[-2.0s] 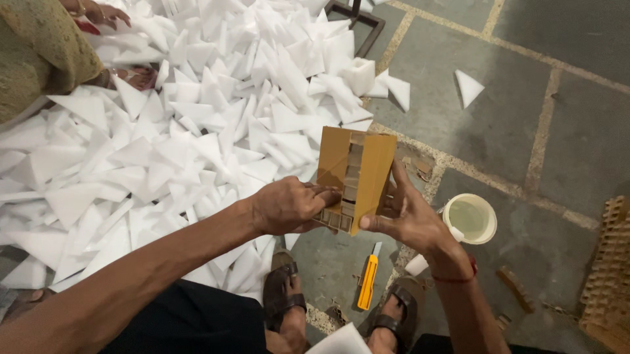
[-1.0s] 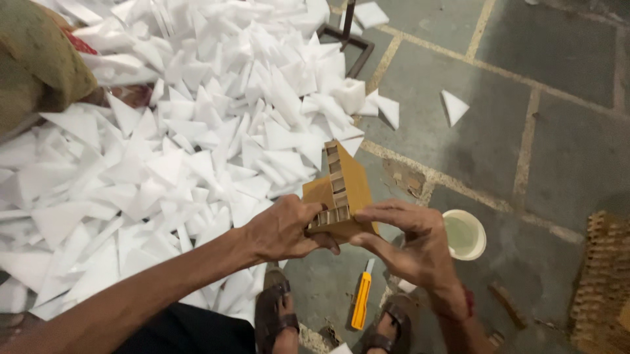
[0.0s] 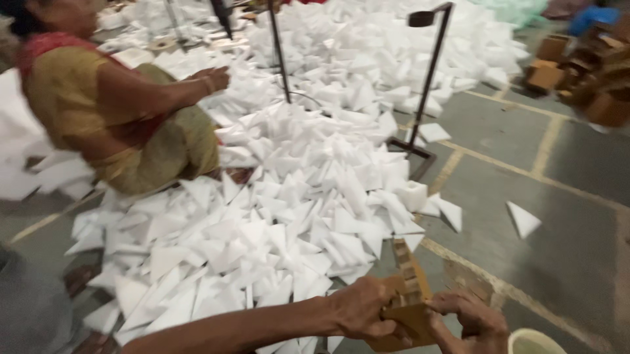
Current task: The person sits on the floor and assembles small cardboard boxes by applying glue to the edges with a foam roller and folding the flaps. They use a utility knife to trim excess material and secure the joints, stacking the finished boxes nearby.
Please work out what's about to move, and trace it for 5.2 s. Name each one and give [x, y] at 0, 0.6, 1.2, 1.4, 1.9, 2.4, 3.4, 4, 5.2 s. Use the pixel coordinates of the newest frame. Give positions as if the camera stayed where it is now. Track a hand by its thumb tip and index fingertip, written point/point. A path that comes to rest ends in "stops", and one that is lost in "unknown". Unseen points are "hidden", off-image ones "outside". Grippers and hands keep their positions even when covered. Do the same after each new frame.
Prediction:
folded honeycomb cardboard piece: [399, 317] [399, 292] [413, 271] [423, 274] [417, 318] [404, 323] [409, 332] [399, 335] [401, 347]
square honeycomb cardboard panel: [411, 275] [412, 266] [451, 288] [465, 298] [470, 349] [422, 316] [445, 307] [440, 295] [446, 306]
left hand: [399, 332]/[398, 308] [404, 330]/[380, 298] [400, 331]/[416, 308] [408, 331]/[423, 321] outside [383, 351]/[397, 335] [400, 331]/[407, 318] [399, 332]/[405, 316] [406, 339]/[402, 318]
right hand: [433, 316]/[431, 310] [438, 308]/[439, 305] [423, 280]/[410, 272] [413, 276]/[399, 269] [436, 270]/[416, 267] [446, 284]/[416, 280] [456, 293]/[425, 297] [458, 279]/[425, 276] [459, 288]/[425, 277]

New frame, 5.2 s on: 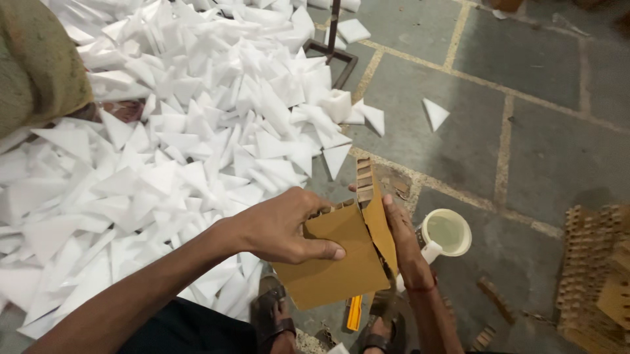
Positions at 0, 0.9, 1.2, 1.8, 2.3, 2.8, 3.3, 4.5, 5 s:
folded honeycomb cardboard piece: [333, 264] [320, 252] [319, 246] [323, 240] [316, 221] [299, 228] [327, 238] [334, 264] [338, 269]
square honeycomb cardboard panel: [375, 214] [360, 234] [355, 228] [341, 192] [323, 181] hidden hidden [350, 220] [339, 224]
left hand: [337, 257]/[333, 235] [324, 247]/[312, 238] [325, 240]/[322, 218] [328, 235]/[314, 221] [311, 218]/[312, 196] [300, 214]/[295, 207] [349, 210]/[342, 207] [330, 230]/[327, 217] [333, 252]/[331, 230]
right hand: [388, 195]/[355, 189] [362, 200]/[333, 199] [356, 212]/[333, 206] [352, 224]/[359, 199] [417, 199]/[397, 169] [370, 224]/[387, 207] [327, 249]/[336, 226] [355, 223]/[361, 211] [335, 241]/[342, 195]

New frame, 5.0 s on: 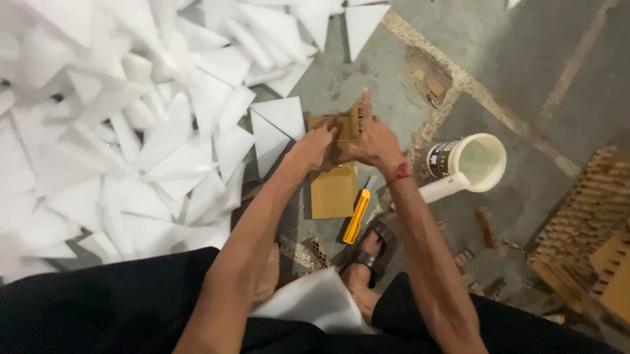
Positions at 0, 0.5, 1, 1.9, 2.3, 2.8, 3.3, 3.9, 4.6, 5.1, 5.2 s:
square honeycomb cardboard panel: [352, 128] [359, 132] [369, 149] [369, 171] [371, 171] [370, 170] [363, 162] [404, 156] [396, 192] [372, 196] [371, 196]
left hand: [331, 155]/[337, 128] [332, 156]/[338, 126] [330, 150]/[334, 133] [333, 155]/[334, 136] [333, 151]/[335, 135] [344, 141]/[336, 135] [345, 137]/[337, 137] [348, 137]/[339, 136] [357, 135]/[336, 132] stops
right hand: [341, 147]/[370, 90] [364, 120]/[376, 90] [378, 139]/[384, 115] [377, 162]/[378, 138] [378, 163]/[392, 147] [375, 162]/[386, 132] [369, 170]/[374, 148] [417, 178]/[443, 147] [411, 208]/[419, 196] [377, 212]/[393, 199] [374, 216]/[389, 200]

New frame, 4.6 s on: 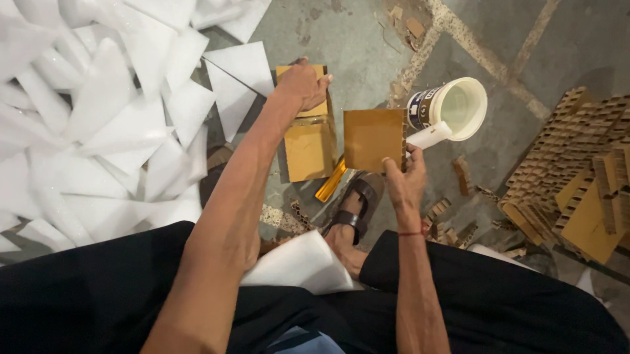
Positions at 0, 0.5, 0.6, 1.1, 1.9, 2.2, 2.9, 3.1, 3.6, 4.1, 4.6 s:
folded honeycomb cardboard piece: [308, 128] [306, 129] [306, 129] [282, 113] [298, 135] [298, 139] [298, 142] stops
square honeycomb cardboard panel: [374, 140] [348, 145] [347, 146] [327, 149] [341, 154] [347, 161] [346, 160] [344, 165] [364, 160] [352, 166] [336, 162]
left hand: [329, 75]/[304, 72] [328, 74]/[303, 82] [329, 75]/[303, 78] [348, 81]/[315, 73] [338, 79]/[310, 78] [338, 82]/[309, 83] stops
right hand: [390, 156]/[399, 142] [354, 164]/[371, 148] [351, 168]/[367, 150] [327, 168]/[339, 145] [343, 174]/[355, 161] [357, 178]/[368, 165] [352, 174]/[359, 166] [351, 179]/[363, 175] [364, 181]/[379, 171] [355, 182]/[373, 169] [333, 189]/[353, 165]

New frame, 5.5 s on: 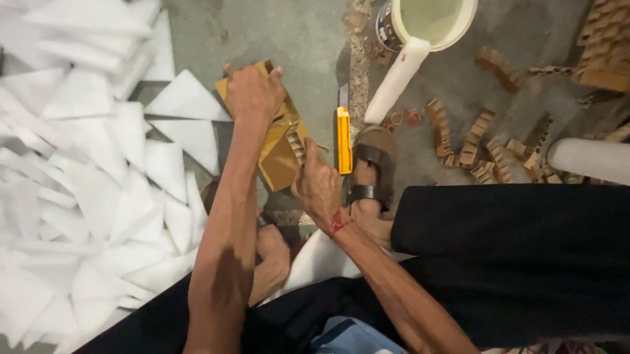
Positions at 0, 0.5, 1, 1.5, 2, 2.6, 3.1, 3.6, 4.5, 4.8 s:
folded honeycomb cardboard piece: [276, 138] [272, 139] [273, 141] [275, 141] [274, 137] [270, 146] [274, 145] [274, 146] [267, 157] [267, 157]
left hand: [279, 69]/[252, 81] [275, 70]/[253, 81] [273, 77]/[249, 81] [250, 88]/[252, 83] [265, 83]/[259, 89] [313, 119]/[274, 73] [311, 136]/[254, 104] [313, 153]/[263, 129] [325, 168]/[320, 150] [334, 204]/[326, 179]
right hand: [302, 166]/[308, 135] [306, 165]/[309, 138] [301, 160]/[308, 137] [301, 166]/[309, 138] [296, 164]/[307, 139] [299, 165]/[306, 141] [295, 165]/[304, 135] [285, 165]/[301, 149] [292, 170]/[298, 147] [297, 174]/[303, 150]

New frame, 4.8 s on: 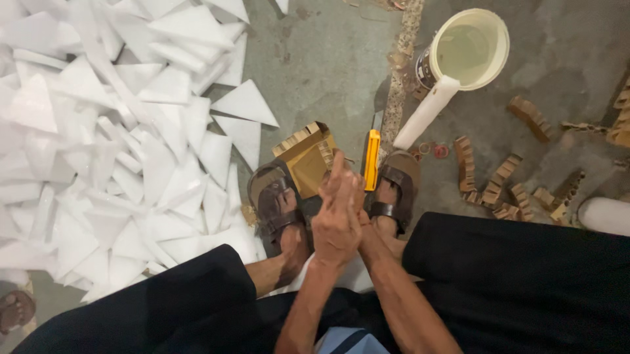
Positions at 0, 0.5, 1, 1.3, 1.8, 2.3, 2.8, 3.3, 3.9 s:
folded honeycomb cardboard piece: [305, 159] [312, 168] [308, 170] [311, 176] [309, 177] [311, 178] [314, 178] [309, 178] [308, 175]
square honeycomb cardboard panel: [327, 155] [329, 157] [331, 158] [332, 159] [329, 163] [332, 169] [340, 160] [335, 159] [319, 165]
left hand: [355, 206]/[351, 181] [313, 154]/[302, 121] [301, 149]/[319, 135] [306, 153]/[326, 138] [332, 155]/[328, 140] [332, 151]/[327, 137] [334, 154]/[326, 144] [332, 155]/[327, 143] [332, 151]/[326, 137]
right hand: [328, 180]/[337, 159] [331, 176]/[338, 156] [326, 179]/[343, 153] [326, 177]/[344, 152] [317, 179]/[335, 156] [336, 188]/[336, 159] [342, 174]/[343, 160] [333, 174]/[339, 158] [312, 166]/[340, 128]

